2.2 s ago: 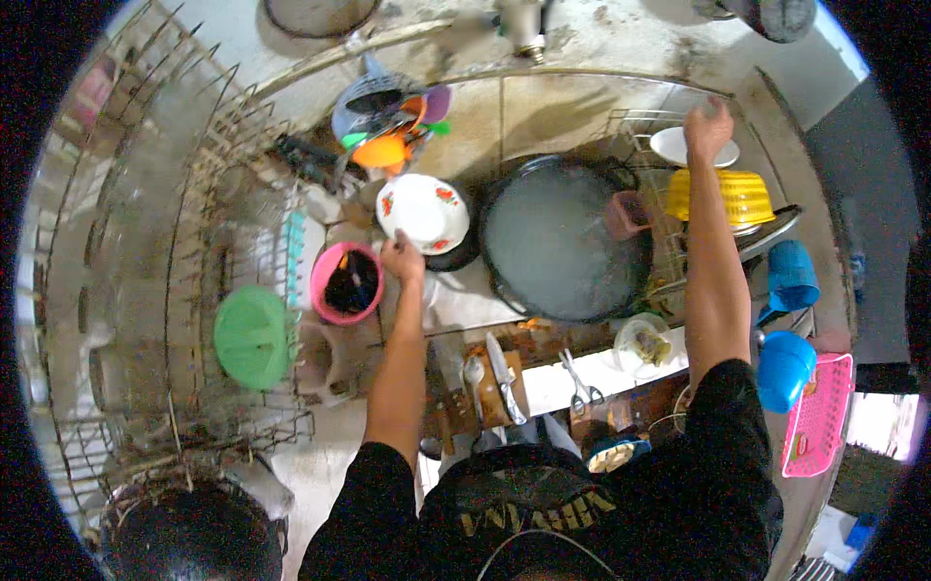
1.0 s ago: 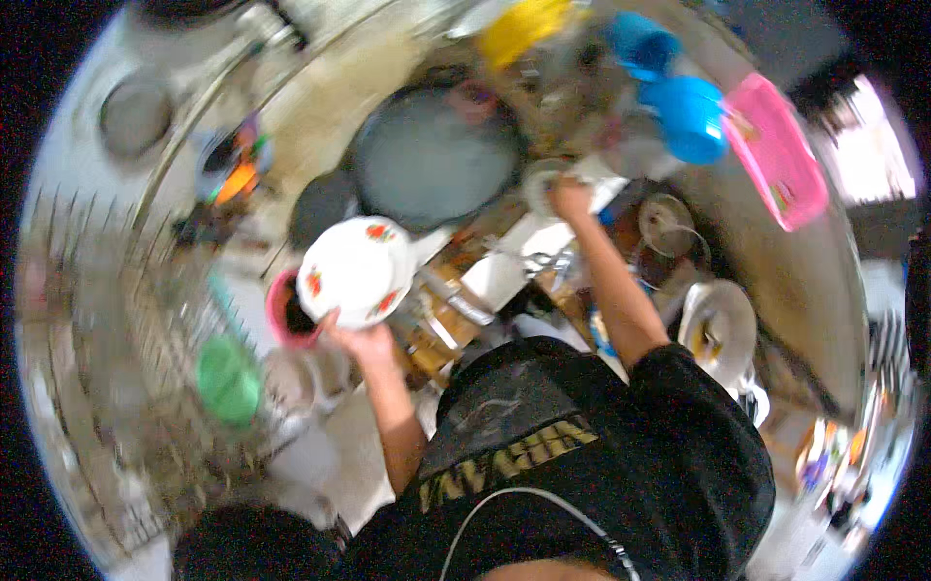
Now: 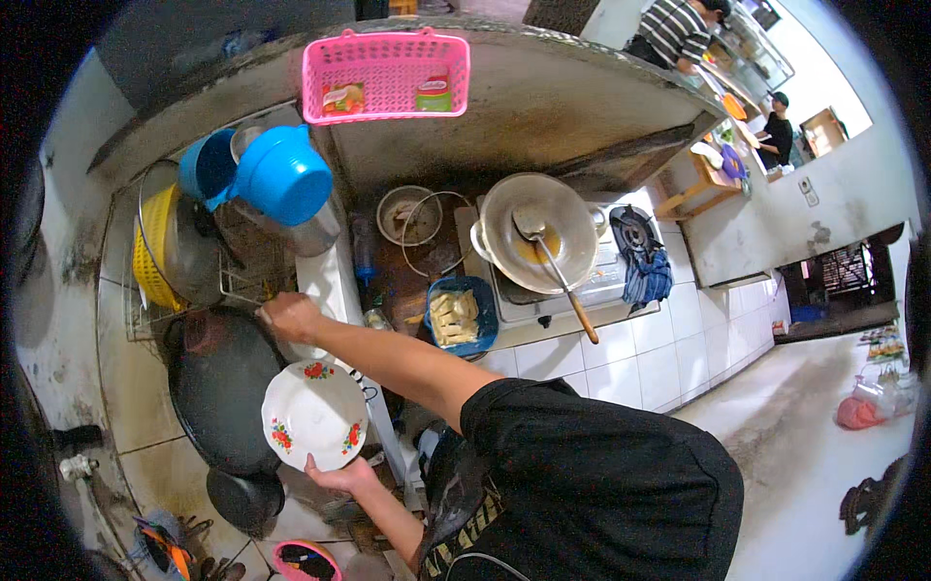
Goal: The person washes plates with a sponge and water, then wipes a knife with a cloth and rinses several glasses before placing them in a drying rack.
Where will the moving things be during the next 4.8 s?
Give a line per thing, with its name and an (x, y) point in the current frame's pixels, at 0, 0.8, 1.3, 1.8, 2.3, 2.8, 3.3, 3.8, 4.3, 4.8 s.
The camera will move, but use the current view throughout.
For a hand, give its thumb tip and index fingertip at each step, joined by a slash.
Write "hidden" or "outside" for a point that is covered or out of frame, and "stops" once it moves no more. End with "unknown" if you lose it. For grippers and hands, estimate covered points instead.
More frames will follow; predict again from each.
white plate with red flowers: (314, 415) (287, 426) (281, 435) (275, 462) (277, 443) (285, 467) (288, 458) (292, 449) (300, 462) (280, 431)
yellow-green dish sponge cloth: (268, 312) (305, 461) (266, 451) (295, 482) (255, 466) (303, 488) (282, 457) (293, 482) (277, 334) (303, 324)
left hand: (306, 456)/(301, 436) (282, 476)/(278, 444) (280, 487)/(274, 464) (278, 506)/(268, 474) (281, 496)/(275, 472) (286, 509)/(278, 482) (295, 492)/(287, 480) (305, 482)/(294, 474) (307, 501)/(298, 486) (267, 491)/(265, 467)
right hand: (261, 316)/(275, 316) (322, 452)/(293, 440) (295, 454)/(263, 440) (312, 464)/(281, 469) (284, 460)/(249, 456) (322, 470)/(299, 476) (274, 429)/(268, 449) (281, 456)/(285, 478) (275, 319)/(271, 323) (278, 391)/(281, 398)

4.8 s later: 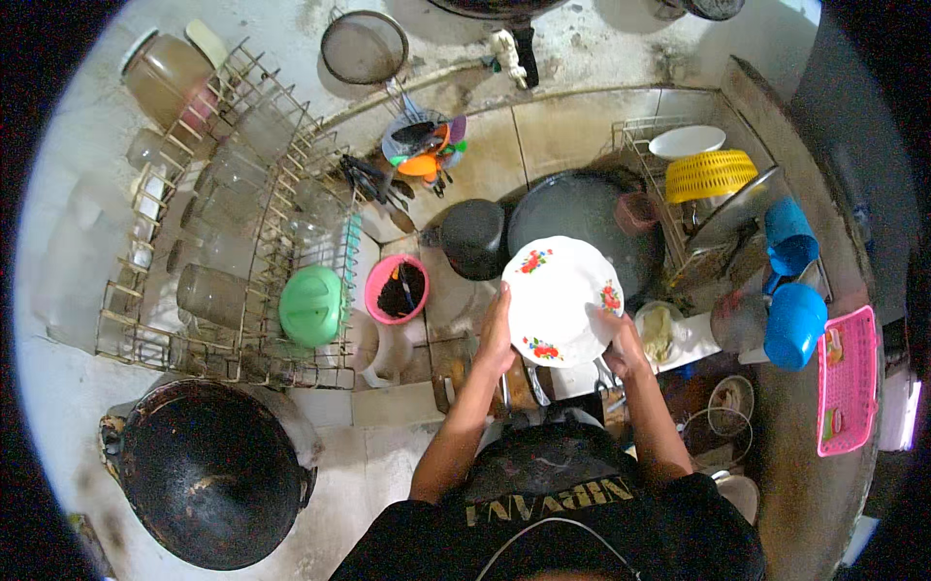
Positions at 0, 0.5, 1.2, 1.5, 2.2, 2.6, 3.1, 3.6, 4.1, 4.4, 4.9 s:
white plate with red flowers: (561, 301) (550, 201) (559, 202) (555, 204) (526, 203) (530, 198) (547, 185) (520, 182) (540, 180) (547, 174) (555, 196)
left hand: (501, 283)/(518, 276) (557, 63)/(496, 28) (539, 140)/(544, 147) (537, 144)/(539, 146) (511, 200)/(509, 203) (528, 222)/(538, 223) (531, 195)/(526, 194) (494, 208)/(491, 216) (513, 158)/(527, 159) (520, 161)/(528, 157) (544, 56)/(523, 43)
right hand: (603, 302)/(588, 298) (576, 218)/(580, 209) (571, 215)/(575, 209) (571, 216)/(575, 208) (557, 209)/(551, 212) (563, 173)/(572, 154) (570, 195)/(567, 193) (544, 180)/(548, 161) (562, 202)/(544, 175) (574, 209)/(579, 166) (564, 213)/(566, 204)

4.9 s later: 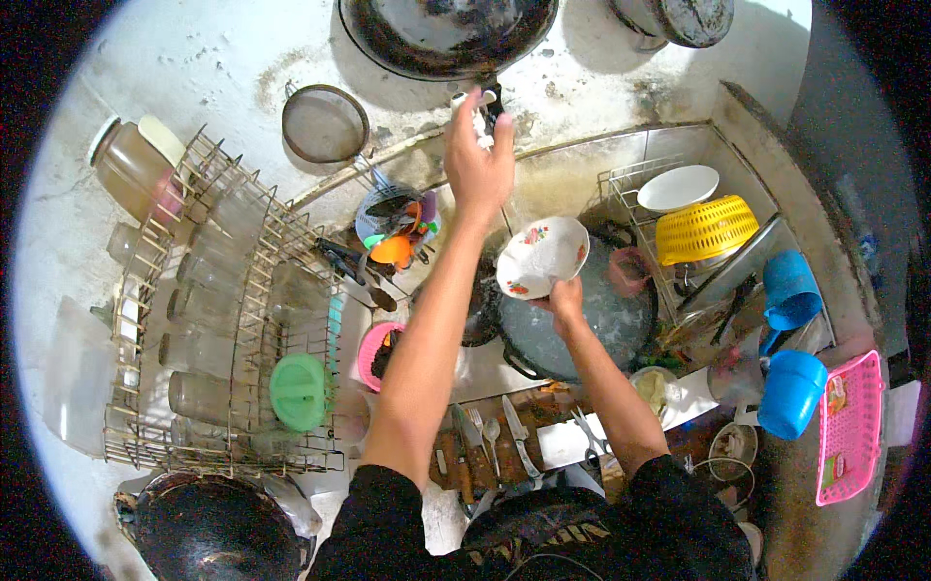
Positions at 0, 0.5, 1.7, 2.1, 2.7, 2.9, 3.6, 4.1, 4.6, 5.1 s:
white plate with red flowers: (543, 257) (644, 176) (672, 186) stops
yellow-green dish sponge cloth: (653, 389) (653, 389) (653, 389) (653, 389) (657, 381) (662, 372) (684, 361) (676, 361) (681, 360) hidden
wooden-handled knife: (438, 447) (438, 447) hidden (461, 457) (441, 455) (438, 456) (444, 444) (452, 446) (476, 439) (454, 440)
white plastic tap: (474, 113) (468, 117) hidden hidden hidden hidden hidden hidden hidden (455, 132)
left hand: (510, 121)/(487, 107) (495, 108)/(486, 99) (452, 447)/(446, 450) (481, 471)/(461, 469) (454, 472)/(440, 471) (450, 471)/(444, 469) (452, 459)/(459, 452) (479, 465)/(469, 460) (497, 466)/(486, 456) (487, 460)/(482, 451)
right hand: (552, 277)/(554, 265) (633, 186)/(654, 187) (624, 198)/(626, 193) (640, 377)/(638, 364) (655, 387)/(656, 365) (662, 386)/(664, 363) (687, 365)/(684, 357) (667, 356)/(673, 366) (663, 367)/(671, 351) (641, 363)/(655, 349)

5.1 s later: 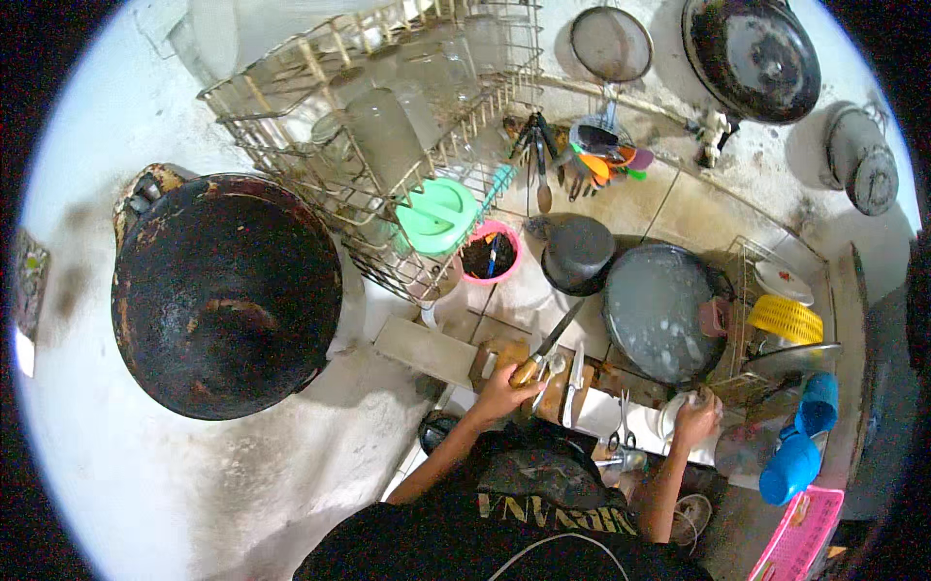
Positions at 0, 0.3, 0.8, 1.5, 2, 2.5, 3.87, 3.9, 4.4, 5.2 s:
wooden-handled knife: (545, 346) (532, 349) (481, 359) (496, 356) (471, 351) (465, 352) (475, 344) stops
left hand: (540, 386)/(534, 378) (521, 387)/(514, 382) (480, 402)/(475, 398) (483, 399)/(481, 394) (470, 394)/(467, 390) (466, 394)/(463, 393) (474, 388)/(472, 385) stops
right hand: (688, 391)/(702, 388) (614, 239)/(614, 231) (509, 31)/(503, 26) (192, 17)/outside (211, 39)/outside (220, 31)/outside (262, 16)/(232, 33) (265, 10)/(236, 26) outside outside

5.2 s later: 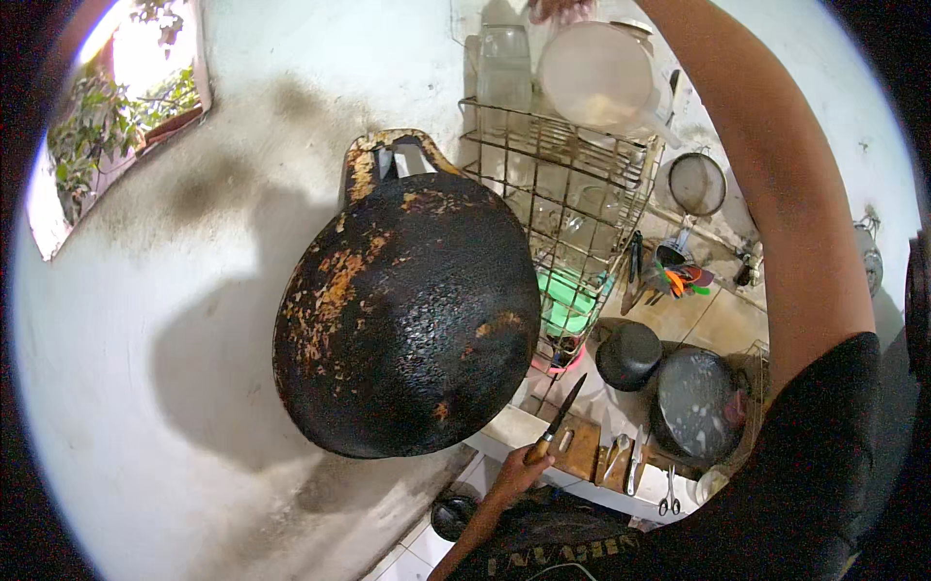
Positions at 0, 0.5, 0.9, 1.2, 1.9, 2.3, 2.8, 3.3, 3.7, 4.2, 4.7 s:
wooden-handled knife: (556, 421) (581, 429) (617, 442) (635, 477) (642, 493) (637, 498) (636, 502) (628, 480) (599, 451) (610, 435) (640, 445)
clear plastic container: hidden hidden (760, 426) outside outside outside outside hidden hidden hidden hidden
left hand: (551, 459)/(545, 460) (565, 464)/(559, 462) (596, 475)/(591, 473) (612, 501)/(607, 498) (620, 515)/(616, 511) (612, 521)/(607, 518) (612, 526)/(608, 523) (611, 508)/(602, 508) (584, 472)/(572, 477) (597, 460)/(588, 463) (627, 466)/(617, 463)
right hand: (541, 22)/(535, 18) (784, 21)/outside (777, 463)/(771, 430) outside outside outside outside (645, 527)/(647, 521) (620, 476)/(618, 480) (700, 495)/(719, 489) (717, 497)/(716, 494)

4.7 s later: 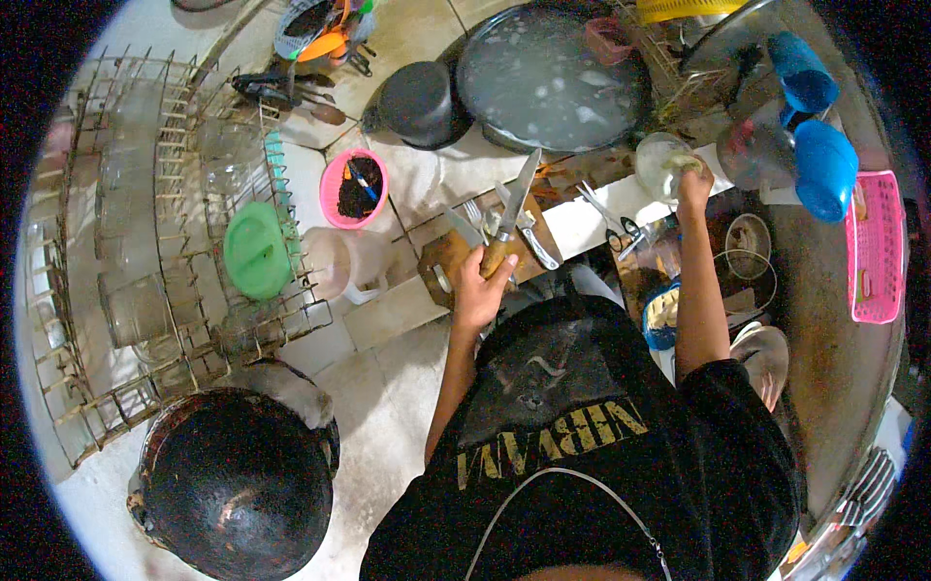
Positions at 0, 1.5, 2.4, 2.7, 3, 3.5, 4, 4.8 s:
yellow-green dish sponge cloth: (684, 164) (572, 162) (600, 132) (654, 113) (611, 150) (582, 162) (663, 138) (605, 147)
wooden-handled knife: (511, 216) (549, 166) (574, 181) (582, 190) (565, 165) (573, 169) (581, 191) (592, 172)
left hand: (515, 258)/(506, 258) (562, 236)/(590, 218) (567, 226)/(573, 239) (568, 239)/(577, 249) (555, 219)/(570, 229) (566, 225)/(580, 233) (574, 246)/(583, 254) (583, 224)/(591, 237)
right hand: (682, 160)/(678, 154) (582, 162)/(564, 159) (590, 132)/(584, 127) (647, 111)/(636, 105) (625, 148)/(600, 140) (573, 160)/(566, 154) (667, 134)/(653, 126) (595, 146)/(587, 145)

